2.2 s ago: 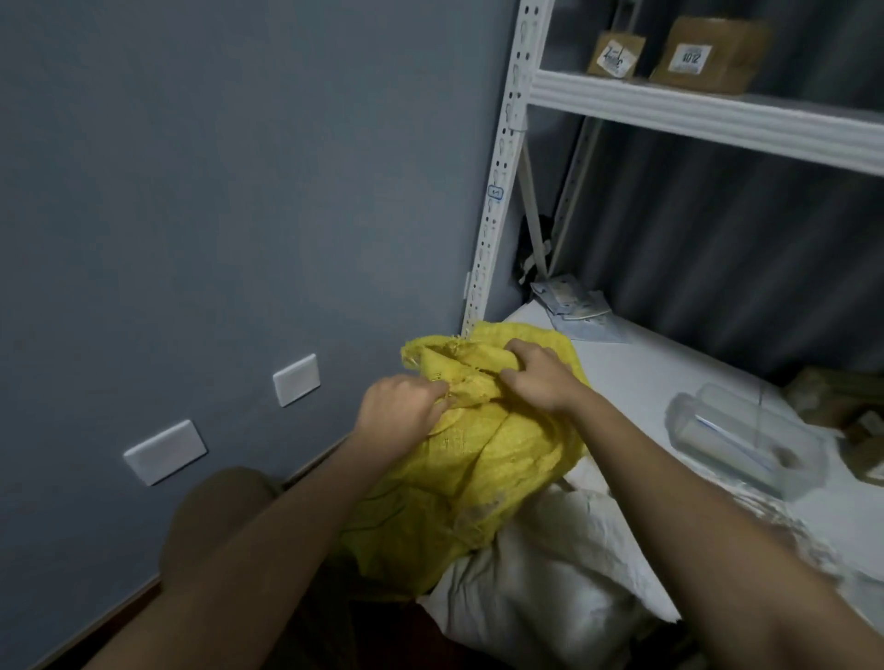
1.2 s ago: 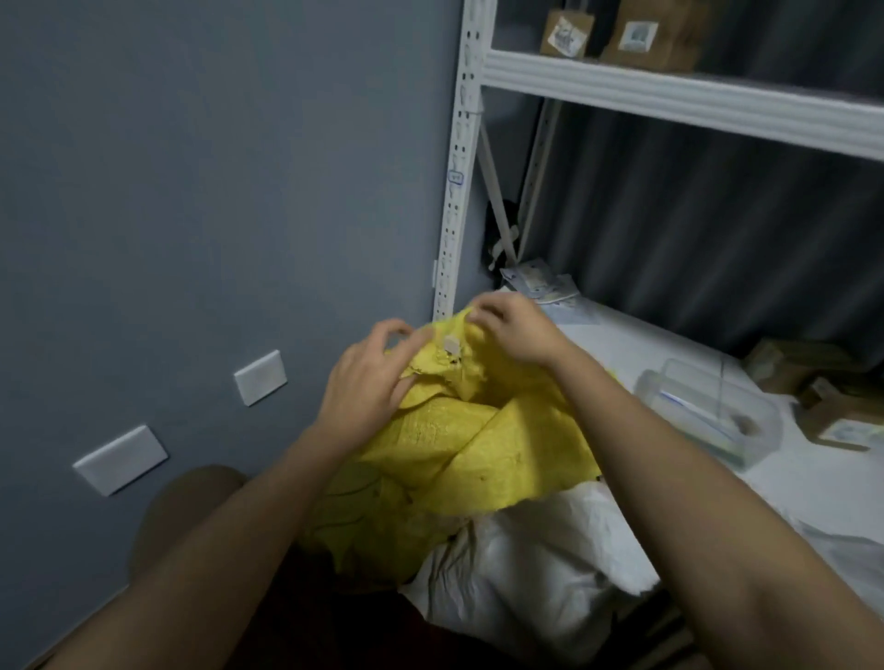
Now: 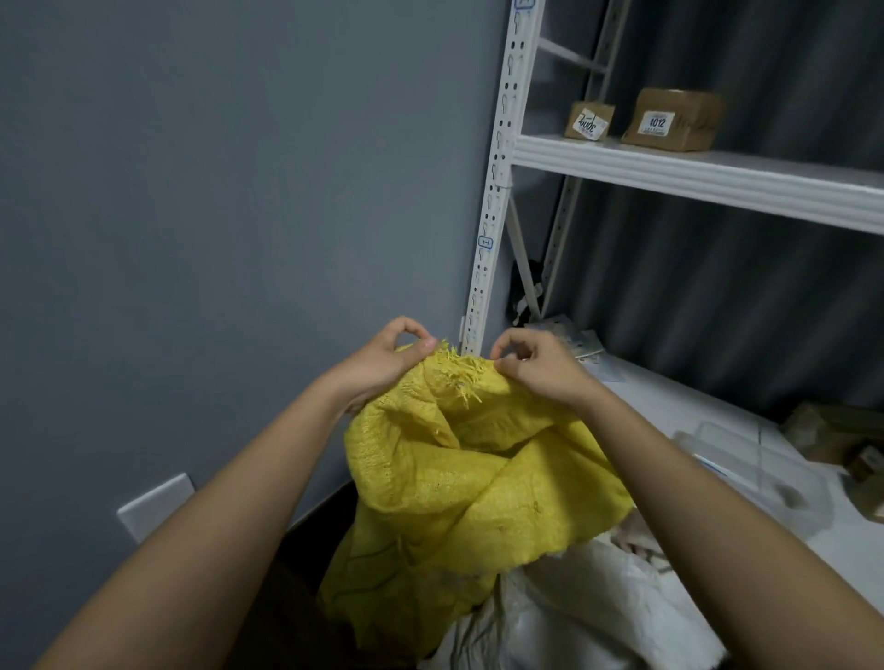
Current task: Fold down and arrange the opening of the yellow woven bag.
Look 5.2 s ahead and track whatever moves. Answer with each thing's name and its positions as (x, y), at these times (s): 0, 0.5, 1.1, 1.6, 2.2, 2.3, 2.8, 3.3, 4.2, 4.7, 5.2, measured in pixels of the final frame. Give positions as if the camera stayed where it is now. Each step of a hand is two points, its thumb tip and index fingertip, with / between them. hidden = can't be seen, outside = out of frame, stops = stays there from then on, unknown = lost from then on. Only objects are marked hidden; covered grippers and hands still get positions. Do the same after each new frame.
yellow woven bag: (463, 490) (461, 470) (459, 485) (459, 494) (477, 510) (475, 508) (462, 499) (459, 499) (478, 479) (463, 452) (458, 466)
left hand: (438, 339)/(432, 342) (430, 306)/(424, 312) (426, 354)/(423, 366) (434, 362)/(429, 394) (491, 394)/(486, 395) (468, 371)/(468, 391) (493, 370)/(469, 381) (488, 348)/(473, 360) (472, 308)/(463, 311) (493, 324)/(497, 340) (506, 314)/(511, 321)
right hand: (499, 362)/(491, 363) (501, 324)/(492, 325) (466, 348)/(471, 379) (474, 380)/(480, 384) (485, 373)/(475, 396) (500, 384)/(506, 396) (523, 375)/(518, 386) (532, 389)/(536, 406) (546, 355)/(549, 349) (538, 318)/(530, 311) (495, 328)/(480, 363)

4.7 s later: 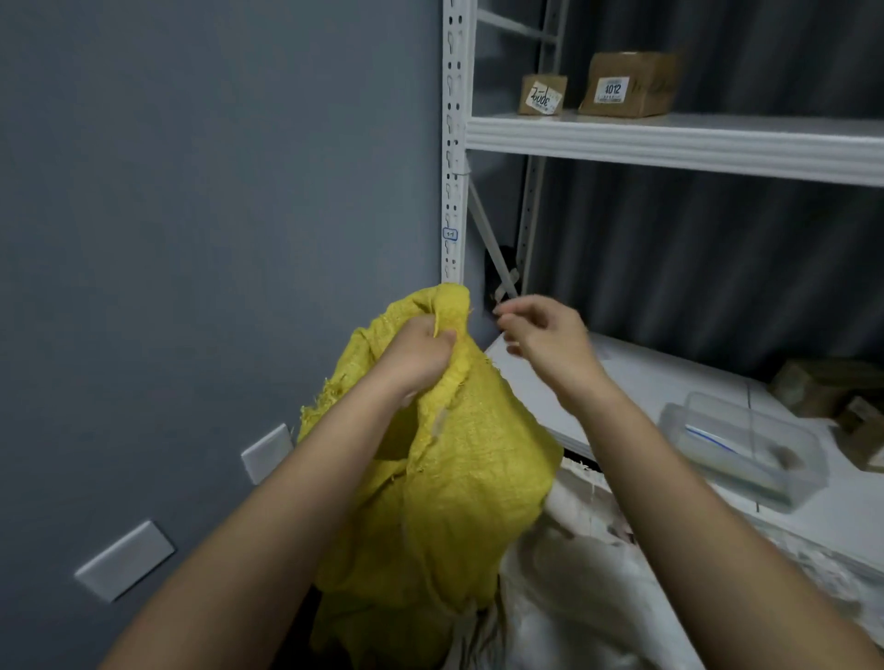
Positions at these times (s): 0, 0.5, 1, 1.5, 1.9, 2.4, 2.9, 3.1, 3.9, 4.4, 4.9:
yellow woven bag: (435, 470) (426, 490) (443, 493) (491, 501) (488, 505) (476, 516) (488, 525) (480, 527) (476, 540) (469, 545) (450, 506)
left hand: (453, 327)/(460, 343) (463, 316)/(468, 324) (494, 331)/(486, 280) (514, 363)/(482, 343) (504, 343)/(481, 356) (513, 352)/(497, 372) (446, 394)/(442, 394) (429, 377)/(438, 392) (450, 406)/(442, 402) (431, 379)/(426, 367) (463, 416)/(442, 392)
right hand: (499, 316)/(489, 310) (451, 334)/(439, 374) (533, 363)/(522, 368) (583, 322)/(581, 339) (556, 353)/(548, 362) (526, 356)/(541, 389) (543, 349)/(534, 370) (539, 363)/(538, 383) (520, 392)/(520, 400) (500, 406)/(493, 416) (451, 376)/(466, 351)

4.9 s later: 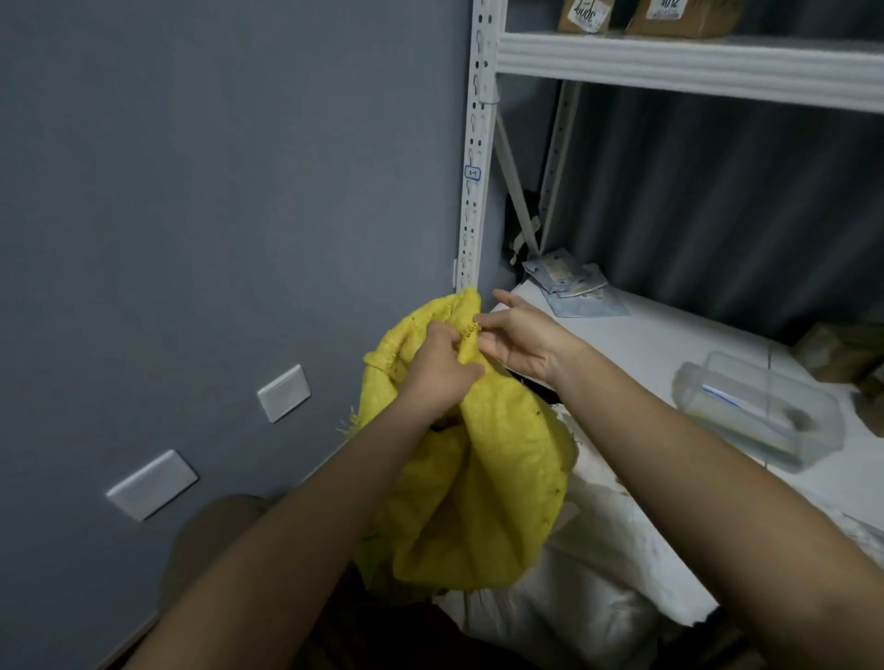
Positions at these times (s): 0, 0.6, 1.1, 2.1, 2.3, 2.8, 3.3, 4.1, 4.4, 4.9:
yellow woven bag: (467, 449) (475, 456) (473, 452) (458, 448) (458, 445) (456, 440) (455, 440) (443, 458) (435, 451) (445, 445)
left hand: (485, 362)/(463, 337) (492, 316)/(480, 315) (502, 303)/(491, 280) (515, 334)/(485, 319) (500, 323)/(483, 299) (497, 326)/(483, 298) (514, 323)/(491, 313) (513, 369)/(463, 319) (412, 343)/(415, 340) (439, 352)/(440, 347)
right hand: (474, 321)/(488, 296) (516, 360)/(508, 370) (492, 366)/(492, 341) (509, 347)/(516, 342) (491, 350)/(494, 335) (504, 348)/(506, 343) (511, 328)/(520, 329) (497, 334)/(492, 348) (480, 353)/(492, 360) (507, 364)/(512, 372)

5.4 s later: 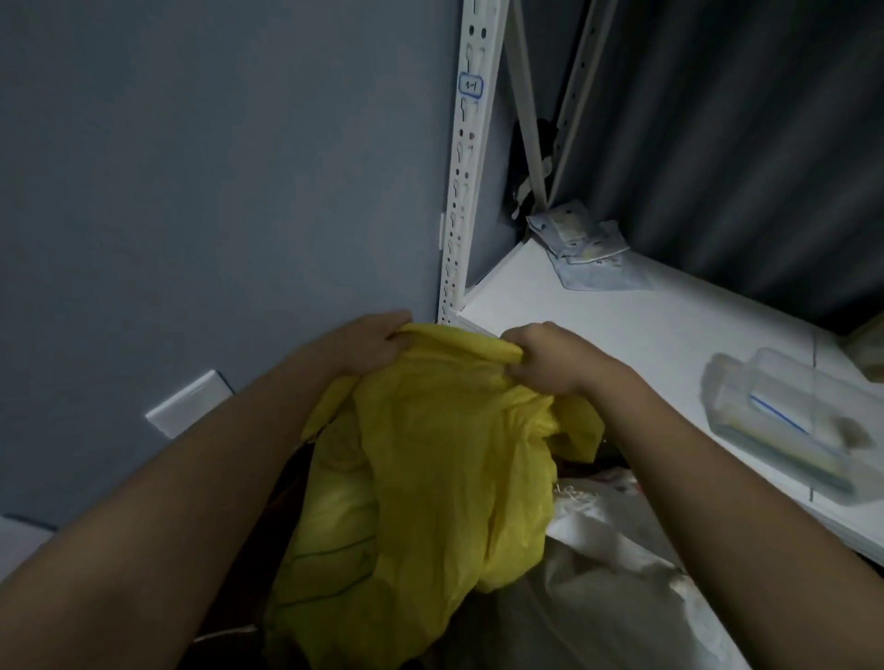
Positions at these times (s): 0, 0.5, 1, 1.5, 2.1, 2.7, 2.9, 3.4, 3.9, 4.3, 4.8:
yellow woven bag: (421, 483) (430, 482) (432, 507) (426, 510) (423, 531) (422, 563) (419, 565) (398, 575) (412, 591) (385, 650) outside
left hand: (420, 334)/(408, 347) (419, 311)/(400, 301) (401, 338)/(379, 322) (434, 303)/(436, 314) (467, 329)/(466, 332) (469, 364)/(455, 346) (482, 406)/(479, 378) (471, 382)/(454, 342) (411, 436)/(400, 404) (363, 499)/(375, 464) (393, 547)/(402, 523)
right hand: (507, 368)/(503, 367) (550, 293)/(498, 272) (530, 354)/(538, 337) (520, 345)/(534, 338) (536, 364)/(528, 376) (488, 372)/(476, 362) (501, 399)/(514, 386) (477, 380)/(473, 370) (417, 542)/(400, 480) (446, 475)/(452, 463) (446, 552)/(456, 503)

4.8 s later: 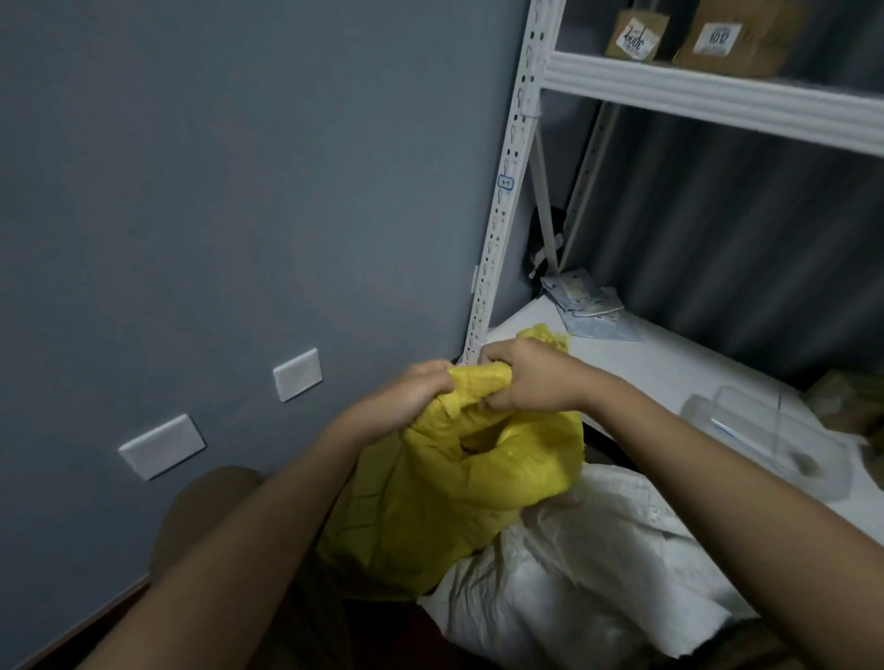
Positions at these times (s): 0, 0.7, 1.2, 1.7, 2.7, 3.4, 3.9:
yellow woven bag: (449, 470) (451, 483) (458, 493) (456, 501) (451, 532) (453, 536) (456, 541)
left hand: (464, 380)/(464, 385) (434, 382)/(432, 384) (447, 386)/(432, 365) (424, 369)/(419, 386) (465, 410)/(460, 409) (486, 416)/(476, 412) (491, 414)/(492, 406)
right hand: (484, 406)/(490, 384) (467, 409)/(458, 381) (444, 376)/(445, 397) (453, 377)/(447, 375) (467, 395)/(457, 410) (490, 413)/(471, 418) (510, 404)/(498, 408)

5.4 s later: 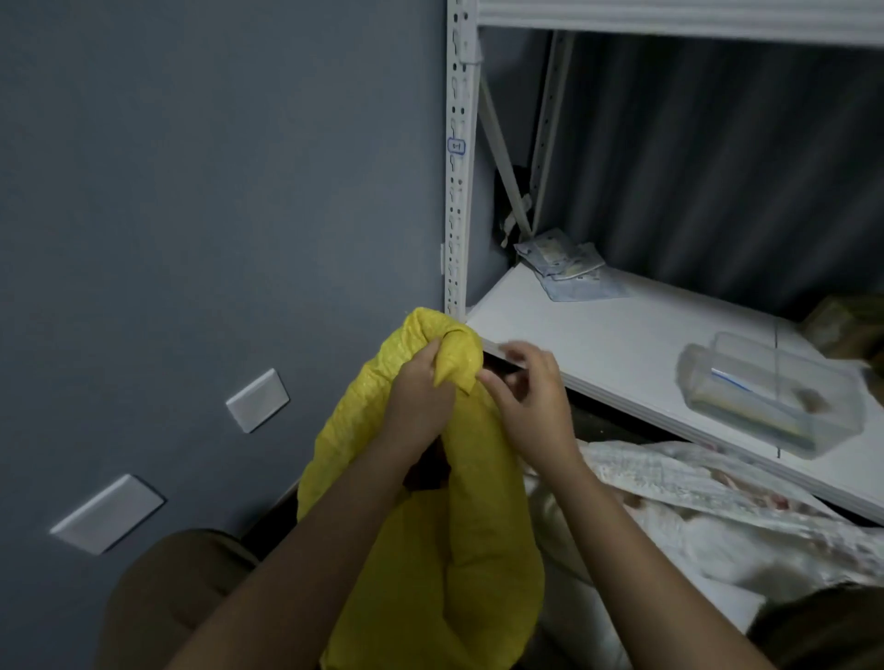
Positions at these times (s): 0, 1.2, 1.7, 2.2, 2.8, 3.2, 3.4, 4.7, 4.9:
yellow woven bag: (435, 504) (428, 492) (426, 494) (424, 488) (410, 488) (426, 468) (407, 447) (418, 433) (416, 439)
left hand: (446, 379)/(435, 329) (488, 397)/(482, 344) (480, 379)/(467, 346) (470, 386)/(473, 342) (457, 382)/(448, 359) (435, 396)/(399, 336) (368, 345)/(359, 334) (432, 345)/(418, 336) (430, 339)/(426, 339)
right hand: (482, 370)/(492, 346) (486, 382)/(488, 365) (491, 415)/(491, 412) (464, 379)/(450, 369) (460, 389)/(471, 367) (443, 338)/(456, 334) (468, 348)/(481, 338) (514, 352)/(513, 344) (516, 366)/(503, 355)

